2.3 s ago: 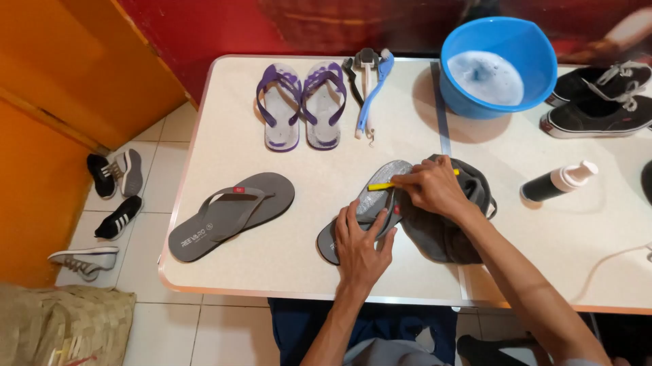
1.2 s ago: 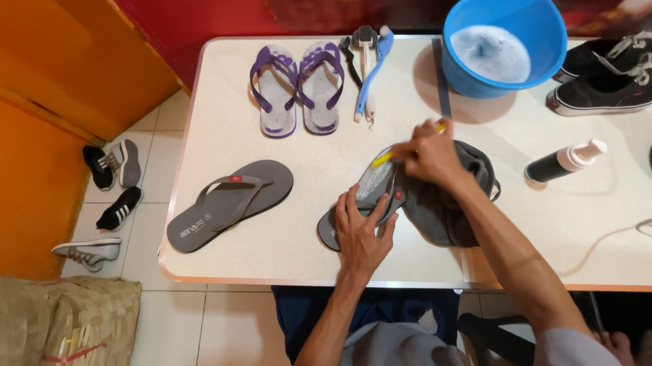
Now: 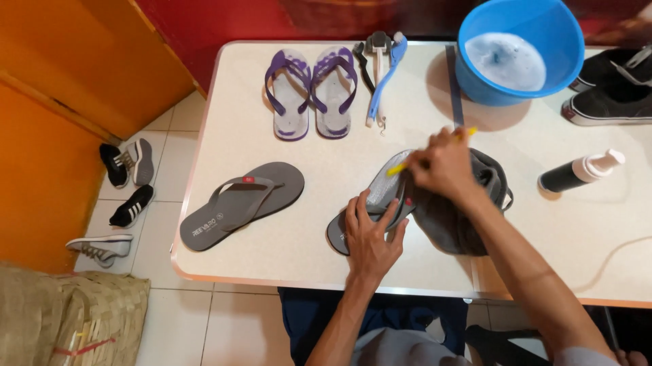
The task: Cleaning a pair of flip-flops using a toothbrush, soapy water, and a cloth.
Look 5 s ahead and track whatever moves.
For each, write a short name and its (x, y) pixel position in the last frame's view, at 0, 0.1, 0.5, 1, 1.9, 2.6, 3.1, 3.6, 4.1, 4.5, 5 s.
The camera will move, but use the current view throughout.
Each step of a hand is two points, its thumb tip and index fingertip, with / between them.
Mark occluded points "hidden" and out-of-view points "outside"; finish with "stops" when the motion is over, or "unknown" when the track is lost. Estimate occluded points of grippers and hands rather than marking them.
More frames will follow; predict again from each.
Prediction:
yellow toothbrush: (430, 153) (410, 174) (441, 147) (460, 152) (423, 158) (435, 148) (421, 160) (415, 177) (408, 178) (448, 145) (455, 146)
right hand: (410, 163)/(416, 164) (390, 187)/(394, 186) (419, 151)/(423, 150) (437, 151)/(441, 152) (402, 169)/(404, 167) (413, 158)/(417, 154) (400, 172)/(405, 168) (392, 183)/(394, 183) (385, 187)/(387, 186) (425, 151)/(430, 151) (431, 148)/(433, 148)

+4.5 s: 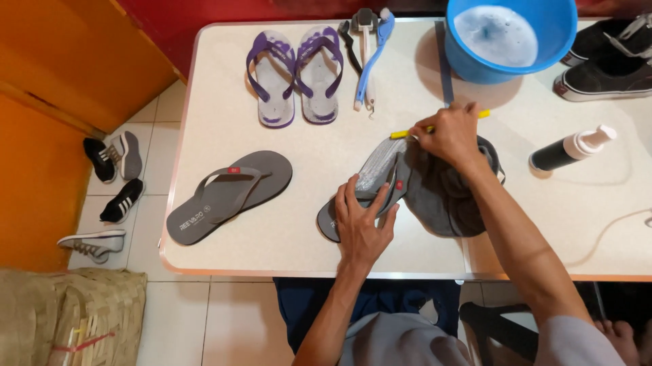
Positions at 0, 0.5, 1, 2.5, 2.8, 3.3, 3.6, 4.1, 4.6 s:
yellow toothbrush: (438, 125) (446, 126) (437, 124) (435, 120) (448, 111) (427, 118) (420, 125) (446, 114) (433, 114)
right hand: (414, 132)/(420, 132) (420, 128)/(423, 129) (412, 130)/(416, 130) (414, 137)/(414, 131) (419, 125)/(423, 118) (402, 131)/(407, 126) (395, 140)/(403, 137) (420, 126)/(425, 126) (409, 126)/(414, 123)

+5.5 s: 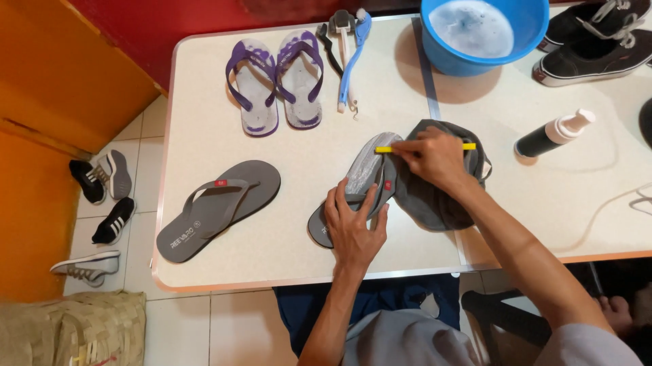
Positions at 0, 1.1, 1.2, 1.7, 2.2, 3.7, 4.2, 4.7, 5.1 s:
yellow toothbrush: (425, 148) (398, 138) (401, 129) (405, 127) (501, 25) hidden hidden outside (449, 130)
right hand: (399, 154)/(396, 149) (376, 156)/(372, 157) (377, 154)/(375, 154) (382, 151)/(382, 148) (488, 29)/(483, 21) unknown

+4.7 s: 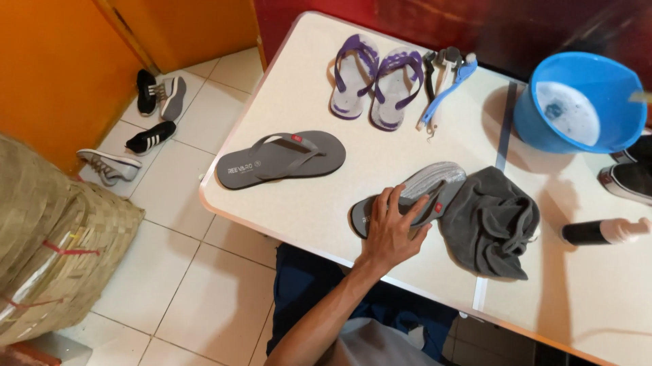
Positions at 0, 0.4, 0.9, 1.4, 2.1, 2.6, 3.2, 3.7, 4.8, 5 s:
yellow toothbrush: (643, 97) (507, 184) (505, 173) (390, 193) (478, 161) (447, 163) (426, 179) (420, 186) (404, 207) (422, 188)
gray flip-flop: (410, 200) (407, 203) (406, 203) (398, 207) (408, 203) (403, 202) (401, 203) stops
dark gray cloth: (491, 222) (490, 227) (493, 217) (463, 203) (501, 204) (503, 206) (498, 206) (489, 199) (480, 203) (478, 206)
left hand: (427, 222)/(426, 199) (431, 227)/(430, 205) (431, 226)/(425, 213) (428, 226)/(422, 218) (435, 227)/(427, 212) (435, 224)/(436, 209) (437, 220)/(432, 207) (430, 224)/(428, 209) (431, 224)/(427, 212) (435, 224)/(433, 211)
right hand: (621, 143)/(608, 121) (492, 189)/(505, 175) (494, 173)/(495, 167) (398, 202)/(402, 198) (486, 174)/(497, 173) (454, 172)/(461, 166) (430, 185)/(434, 179) (412, 188)/(417, 180) (408, 205)/(408, 201) (429, 192)/(429, 187)

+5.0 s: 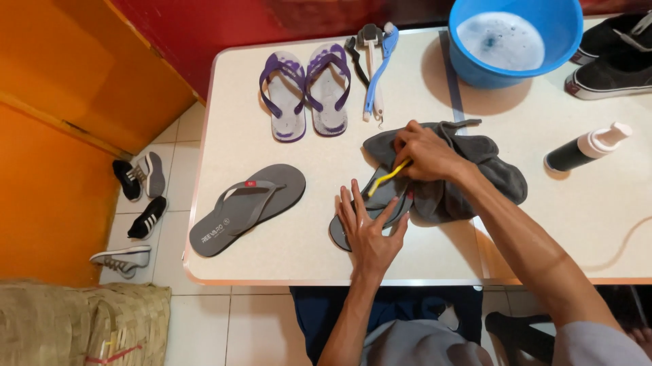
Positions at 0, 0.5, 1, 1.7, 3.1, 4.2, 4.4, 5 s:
yellow toothbrush: (390, 175) (474, 117) (472, 114) (474, 118) (442, 129) (373, 199) (365, 198) (487, 144)
gray flip-flop: (373, 203) (386, 193) (379, 194) (379, 194) (382, 192) (365, 184) (368, 184) (364, 178)
dark gray cloth: (448, 172) (474, 166) (455, 163) (448, 161) (460, 167) (421, 172) (428, 171) (466, 156)
left hand: (406, 212)/(398, 201) (409, 209)/(384, 182) (511, 253)/(511, 258) (437, 213)/(442, 224) (362, 195)/(360, 167) (351, 194)/(345, 172) (354, 193)/(348, 172) (360, 191)/(334, 177)
right hand: (399, 176)/(396, 171) (461, 121)/(473, 105) (482, 130)/(478, 116) (479, 126)/(479, 119) (446, 133)/(444, 127) (373, 206)/(371, 200) (375, 204)/(377, 196) (481, 146)/(487, 144)

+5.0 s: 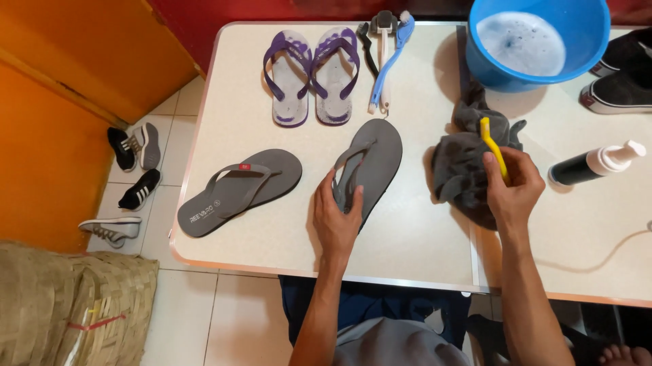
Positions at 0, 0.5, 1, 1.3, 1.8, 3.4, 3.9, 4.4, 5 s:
yellow toothbrush: (495, 153) (495, 150) (444, 102) (427, 125) stops
dark gray cloth: (472, 163) (482, 157) (478, 185) (483, 191) (503, 214) hidden (209, 315) (226, 346) (323, 322)
left hand: (359, 188)/(333, 171) (435, 193)/(430, 170) (442, 251)/(450, 241) (441, 218)/(454, 204) (433, 182)/(432, 169) unknown
right hand: (489, 154)/(495, 152) (489, 165)/(503, 157) (448, 121)/(442, 94) (465, 171)/(449, 143) (555, 215)/(550, 194) outside/(212, 336) (238, 338)/(208, 249) (300, 346)/(264, 344) outside/(328, 320)

